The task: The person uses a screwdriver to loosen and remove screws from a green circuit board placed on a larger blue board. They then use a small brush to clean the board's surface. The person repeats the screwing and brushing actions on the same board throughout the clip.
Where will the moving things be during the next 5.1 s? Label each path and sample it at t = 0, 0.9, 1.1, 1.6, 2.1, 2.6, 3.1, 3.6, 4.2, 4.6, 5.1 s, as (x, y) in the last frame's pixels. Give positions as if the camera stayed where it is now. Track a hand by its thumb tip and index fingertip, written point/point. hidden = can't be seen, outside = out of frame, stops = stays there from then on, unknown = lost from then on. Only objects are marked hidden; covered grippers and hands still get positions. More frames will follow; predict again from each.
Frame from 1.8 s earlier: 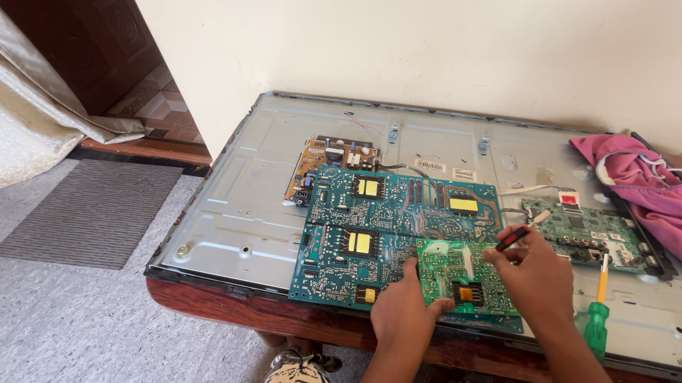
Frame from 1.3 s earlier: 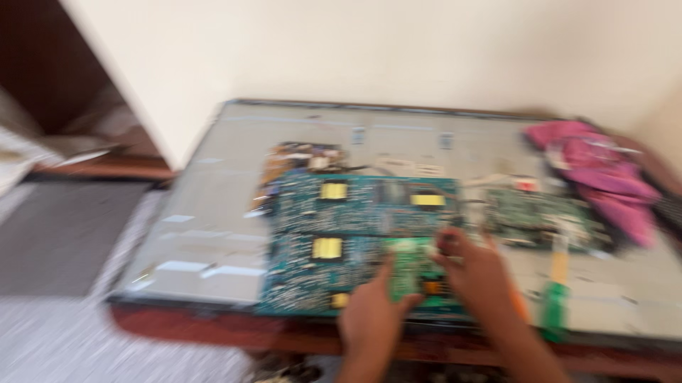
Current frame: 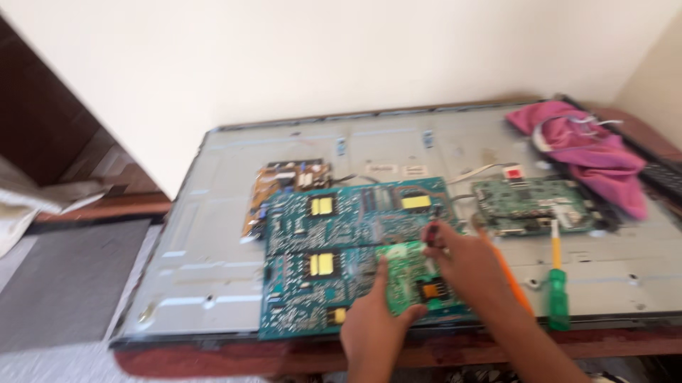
small red and black screwdriver: (432, 233) (477, 237) (467, 238) (461, 238) (459, 247) (449, 238) (455, 245) (450, 237) (458, 245) (453, 252) (450, 247)
right hand: (424, 247)/(428, 236) (454, 258)/(466, 246) (451, 261)/(457, 247) (450, 259)/(454, 246) (448, 264)/(455, 254) (443, 258)/(448, 242) (446, 259)/(454, 243) (444, 257)/(451, 244) (448, 264)/(457, 249) (443, 269)/(451, 254) (442, 261)/(449, 251)

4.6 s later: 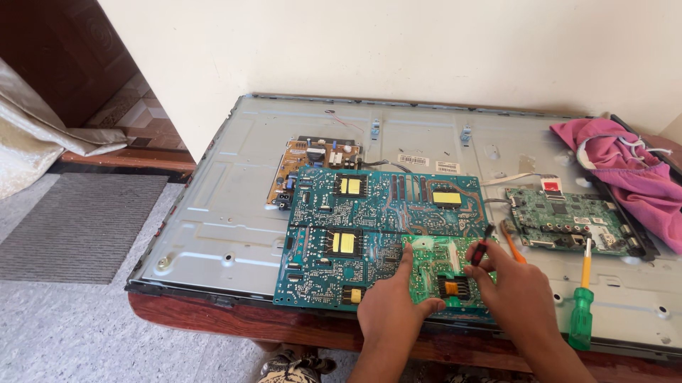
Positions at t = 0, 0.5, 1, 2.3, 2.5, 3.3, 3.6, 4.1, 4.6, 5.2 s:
small red and black screwdriver: (480, 251) (477, 246) (482, 243) (481, 245) (590, 228) (573, 264) (550, 294) (543, 303) (538, 299) (587, 283)
orange toothbrush: (518, 256) (518, 256) (518, 256) (518, 256) (518, 256) (598, 255) (565, 290) (545, 297) (534, 292) (585, 269)
right hand: (467, 267)/(477, 254) (467, 259)/(476, 250) (466, 260)/(477, 248) (470, 265)/(479, 250) (552, 255)/(558, 252) (568, 275)/(561, 260) (530, 303)/(517, 293) (530, 318)/(511, 296) (528, 306)/(513, 292) (551, 286)/(535, 263)

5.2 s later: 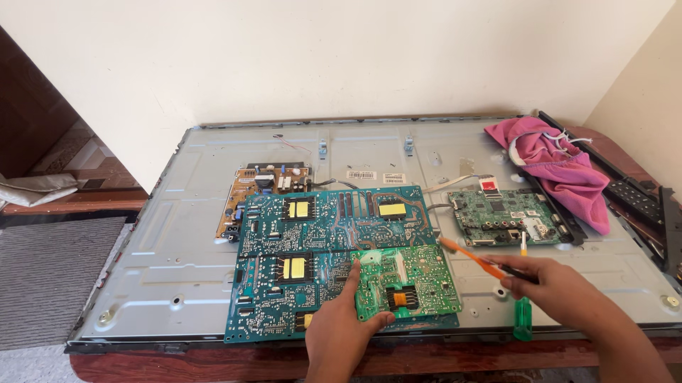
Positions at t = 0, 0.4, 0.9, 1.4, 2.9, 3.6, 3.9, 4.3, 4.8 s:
small red and black screwdriver: (522, 276) (507, 274) (504, 274) (516, 273) (481, 277) (435, 239) (444, 254) (415, 264) (397, 263)
orange toothbrush: (492, 270) (483, 270) (478, 270) (489, 268) (474, 271) (469, 282) stops
right hand: (491, 283)/(477, 262) (482, 282)/(471, 262) (482, 285)/(468, 262) (483, 280)/(469, 256) (474, 283)/(474, 264) (437, 241)/(421, 253) (422, 263)/(416, 262) (396, 282)/(401, 275) (391, 281)/(392, 272)

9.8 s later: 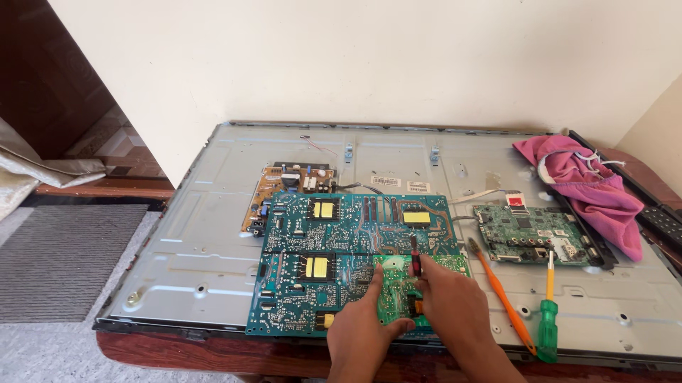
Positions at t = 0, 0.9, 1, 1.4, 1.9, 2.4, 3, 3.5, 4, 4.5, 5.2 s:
small red and black screwdriver: (416, 264) (418, 269) (420, 268) (418, 266) (419, 270) (417, 268) (418, 274) (416, 269) (415, 274) (423, 271) (409, 291)
left hand: (417, 331)/(375, 267) (415, 330)/(375, 266) (415, 331)/(375, 267) (415, 331)/(375, 268) (416, 333)/(376, 270) (415, 333)/(375, 270) (415, 333)/(374, 270) (414, 334)/(375, 271) (413, 335)/(374, 272) (413, 335)/(373, 268) (390, 333)/(372, 278)
right hand: (420, 282)/(422, 273) (418, 284)/(419, 272) (420, 285)/(420, 270) (419, 285)/(420, 271) (419, 287)/(419, 275) (418, 284)/(421, 274) (418, 288)/(416, 276) (418, 287)/(418, 275) (418, 289)/(417, 277) (416, 291)/(416, 276) (407, 317)/(402, 296)

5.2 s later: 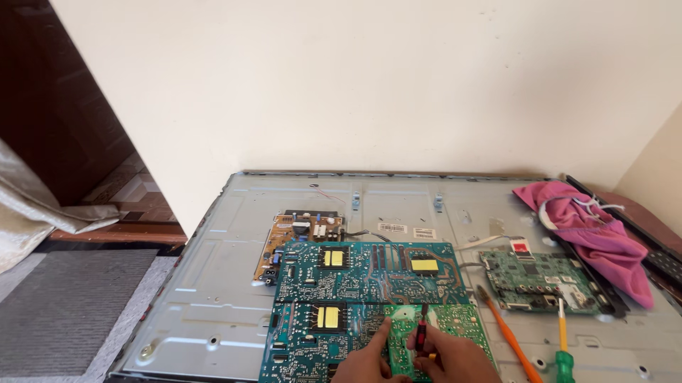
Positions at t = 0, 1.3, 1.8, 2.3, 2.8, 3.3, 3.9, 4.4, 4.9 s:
small red and black screwdriver: (420, 335) (419, 326) (429, 326) (438, 316) (447, 325) (443, 323) (441, 332) (440, 340) (425, 335)
left hand: (402, 380)/(382, 319) (391, 347)/(386, 316) (403, 377)/(373, 326) (407, 379)/(378, 323) (409, 369)/(379, 316) (414, 357)/(380, 309) (417, 370)/(385, 310) (417, 379)/(394, 314) outside/(399, 314)
right hand: (419, 363)/(413, 340) (400, 349)/(403, 335) (415, 356)/(414, 340) (422, 354)/(421, 333) (434, 349)/(431, 330) (432, 350)/(429, 328) (437, 356)/(439, 335) (428, 364)/(432, 342) (421, 355)/(424, 336)

